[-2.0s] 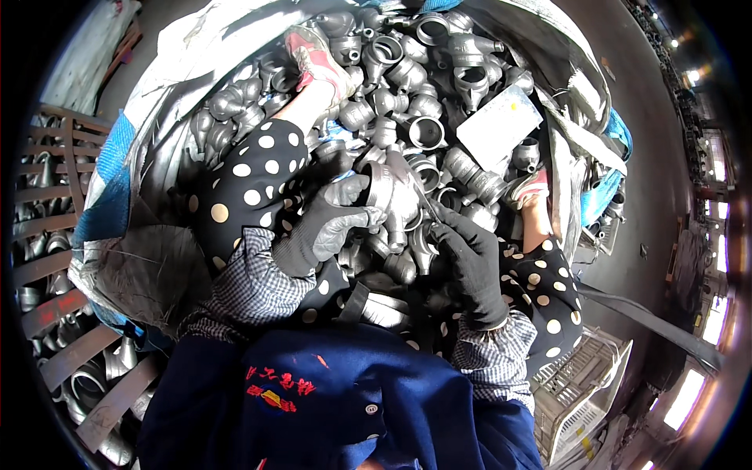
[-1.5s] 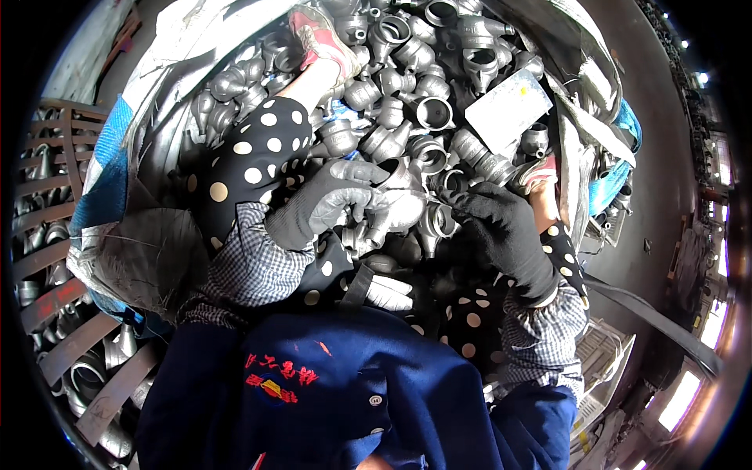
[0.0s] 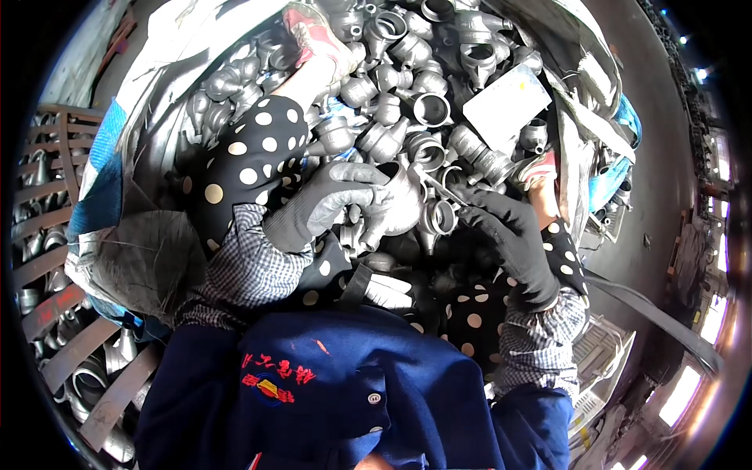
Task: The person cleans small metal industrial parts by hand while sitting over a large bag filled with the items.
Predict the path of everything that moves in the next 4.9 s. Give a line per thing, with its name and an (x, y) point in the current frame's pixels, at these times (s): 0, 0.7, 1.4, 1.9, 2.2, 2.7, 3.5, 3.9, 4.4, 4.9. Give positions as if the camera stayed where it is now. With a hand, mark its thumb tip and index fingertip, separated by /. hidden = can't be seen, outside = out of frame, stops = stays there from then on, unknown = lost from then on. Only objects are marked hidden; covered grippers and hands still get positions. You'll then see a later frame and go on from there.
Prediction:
silver metal casting with spouts: (394, 201) (395, 214) (399, 213) (399, 209) (416, 211) (416, 215) (409, 209) (408, 212) (405, 211) (411, 215)
thin metal scraper blade: (442, 189) (417, 217) (424, 218) (453, 198) (472, 178) (464, 174) stops
left hand: (376, 198)/(388, 195) (381, 218)/(390, 208) (385, 225)/(398, 212) (386, 209)/(399, 194) (397, 220)/(407, 206) (400, 221)/(407, 209) (393, 218)/(400, 193) (395, 228)/(400, 216) (396, 204)/(401, 200) (392, 228)/(399, 215)
right hand: (471, 216)/(459, 199) (462, 236)/(440, 215) (469, 227)/(439, 212) (463, 231)/(453, 216) (461, 190)/(442, 190) (456, 181)/(438, 190) (453, 180)/(438, 177) (449, 184)/(436, 180) (445, 180)/(433, 185) (452, 180)/(432, 185)

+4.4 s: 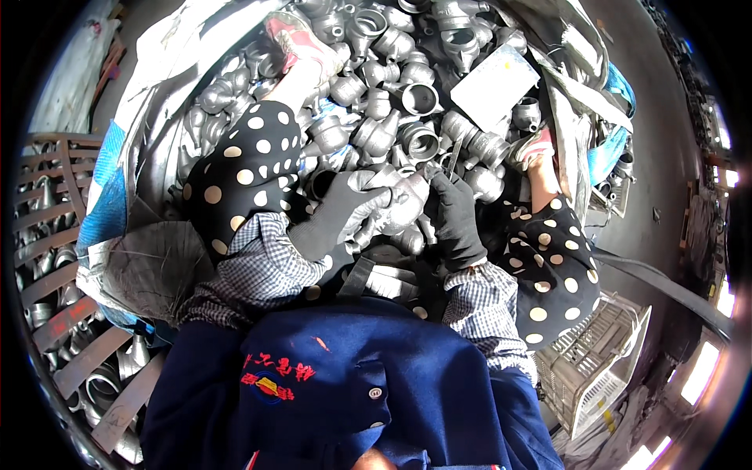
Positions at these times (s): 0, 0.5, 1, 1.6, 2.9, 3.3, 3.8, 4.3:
silver metal casting with spouts: (398, 199) (404, 202) (406, 203) (401, 192) (388, 171) stops
thin metal scraper blade: (454, 161) (455, 160) (457, 159) (460, 157) (433, 152) (424, 161) (426, 162) (425, 170)
left hand: (388, 193)/(394, 189) (384, 215)/(392, 202) (390, 213)/(398, 199) (387, 203)/(396, 187) (385, 194)/(391, 178) (374, 189)/(391, 167) (380, 197)/(391, 181) (374, 194)/(387, 175)
right hand: (434, 164)/(424, 170) (441, 163)/(423, 171) (443, 163)/(424, 169) (441, 171)/(427, 171) (404, 169)/(408, 166) (403, 191)/(414, 159) (397, 192)/(409, 165) (403, 200)/(416, 159)

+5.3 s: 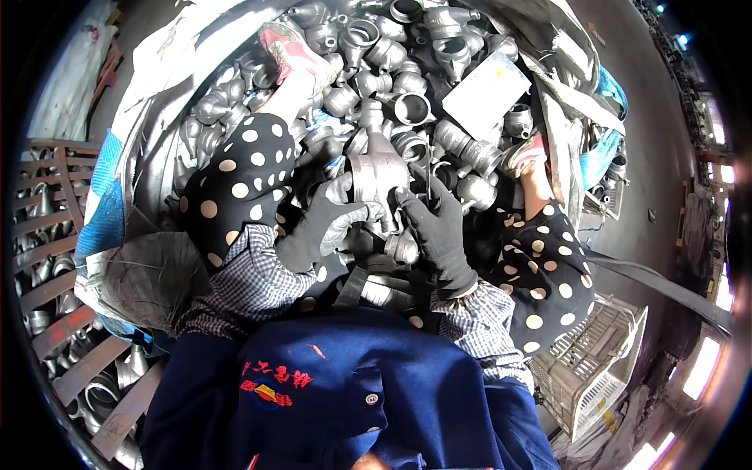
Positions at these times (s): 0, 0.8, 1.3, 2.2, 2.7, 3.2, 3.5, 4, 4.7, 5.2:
silver metal casting with spouts: (378, 180) (373, 174) (375, 179) (365, 166) (368, 171) stops
thin metal scraper blade: (428, 174) (433, 164) (431, 177) (415, 195) (402, 200) (401, 198) (403, 200) stops
left hand: (378, 210)/(382, 192) (365, 191)/(377, 165) (362, 197)/(377, 167) (341, 181)/(360, 154) (353, 190)/(365, 172) (354, 191)/(370, 172) (350, 189)/(364, 170) (356, 192)/(368, 174) (354, 191)/(358, 173) (347, 187)/(359, 171)
right hand: (399, 197)/(410, 174) (403, 193)/(411, 172) (409, 206)/(412, 168) (435, 238)/(433, 197) (441, 236)/(427, 198) (447, 228)/(430, 199) (452, 232)/(435, 206) (444, 229)/(434, 207) (441, 222)/(431, 201) (439, 234)/(428, 198)

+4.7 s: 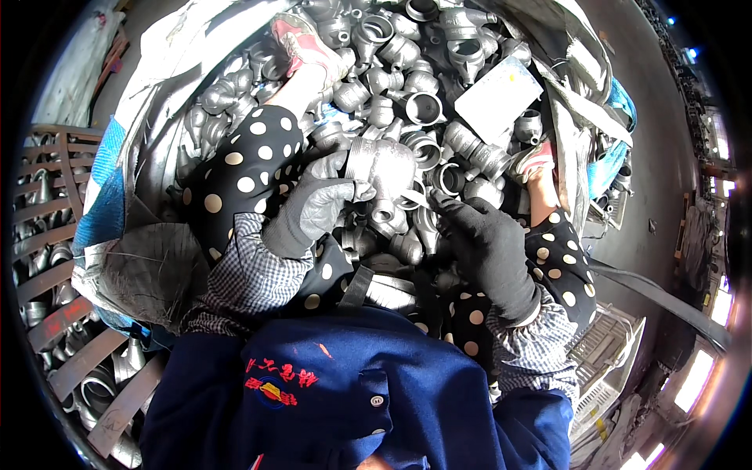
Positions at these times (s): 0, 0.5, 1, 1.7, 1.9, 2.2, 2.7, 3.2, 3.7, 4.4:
silver metal casting with spouts: (381, 172) (380, 172) (383, 175) (387, 183) (388, 184) (386, 183) (387, 183) (387, 176) (398, 186) (394, 222)
thin metal scraper blade: (419, 200) (418, 204) (464, 186) (431, 174) (431, 179) (433, 178) (428, 179) (452, 162) (476, 185) (486, 199)
left hand: (365, 190)/(369, 172) (358, 186)/(371, 171) (358, 187)/(379, 168) (369, 199)/(389, 181) (374, 206)/(390, 189) (372, 203)/(385, 186) (374, 203)/(384, 191) (375, 198)/(386, 171) (400, 238)/(410, 215) (388, 179)/(411, 182)
right hand: (451, 226)/(442, 204) (448, 238)/(439, 202) (445, 205)/(459, 164) (414, 213)/(420, 164) (407, 214)/(422, 164) (405, 207)/(421, 165) (401, 202)/(422, 164) (435, 170)/(424, 187) (442, 189)/(437, 186) (463, 199)/(450, 186)

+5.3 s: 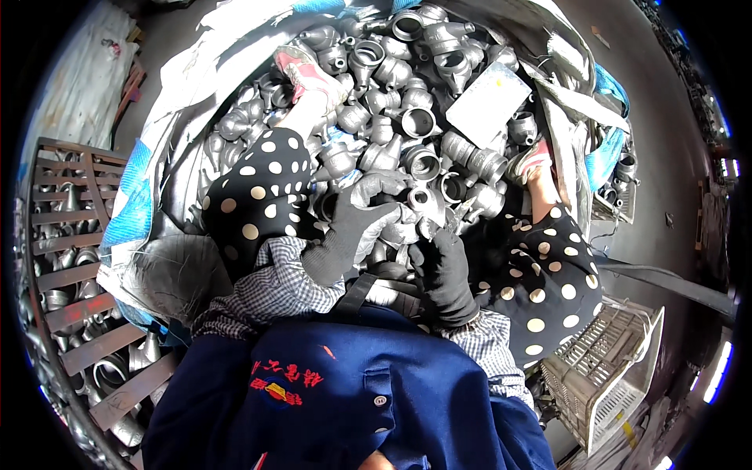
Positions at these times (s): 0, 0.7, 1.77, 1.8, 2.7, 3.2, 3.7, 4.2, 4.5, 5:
silver metal casting with spouts: (405, 215) (405, 218) (408, 211) (407, 211) (406, 217) (404, 214) (399, 210) (396, 205) (388, 196) (380, 192)
thin metal scraper blade: (459, 215) (460, 218) (446, 222) (445, 222) (463, 213) (453, 204) (439, 200) (459, 199) (431, 217) (419, 210)
left hand: (397, 206)/(408, 189) (396, 228)/(407, 192) (399, 209)/(406, 180) (398, 207)/(405, 178) (389, 244)/(399, 232) (402, 241)/(392, 174) (401, 242)/(385, 171) (396, 241)/(375, 179) (385, 232)/(365, 177) (385, 230)/(355, 167)
right hand: (421, 227)/(412, 237) (441, 221)/(414, 225) (416, 229)/(405, 234) (414, 229)/(403, 233) (438, 221)/(418, 231) (424, 220)/(414, 218) (409, 216)/(406, 197) (436, 220)/(436, 193) (430, 250)/(427, 224) (430, 258)/(425, 221)

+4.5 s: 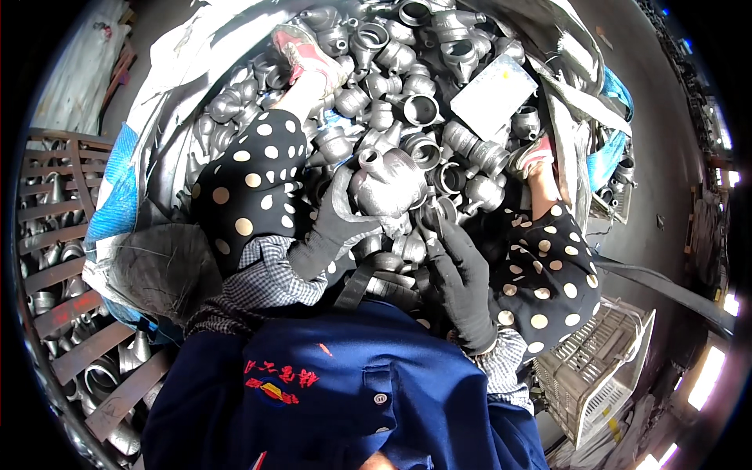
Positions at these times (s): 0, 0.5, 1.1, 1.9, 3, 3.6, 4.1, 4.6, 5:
silver metal casting with spouts: (389, 186) (382, 181) (382, 182) (383, 184) (400, 206) (401, 216) (394, 226) (402, 231) (406, 224)
thin metal scraper blade: (437, 211) (425, 203) (410, 221) (410, 221) (448, 220) (448, 222) (444, 222) (462, 224) (467, 223)
left hand: (386, 224)/(365, 165) (386, 221)/(356, 154) (382, 219)/(357, 165) (387, 222)/(359, 171) (395, 222)/(387, 177) (391, 229)/(399, 191) (380, 201)/(386, 188) (394, 255)/(405, 211) (393, 251)/(394, 201)
right hand: (436, 246)/(432, 218) (435, 253)/(430, 215) (423, 258)/(422, 232) (425, 258)/(420, 222) (415, 232)/(409, 229) (422, 230)/(412, 228) (416, 230)/(407, 228) (431, 229)/(428, 237) (431, 230)/(423, 231)

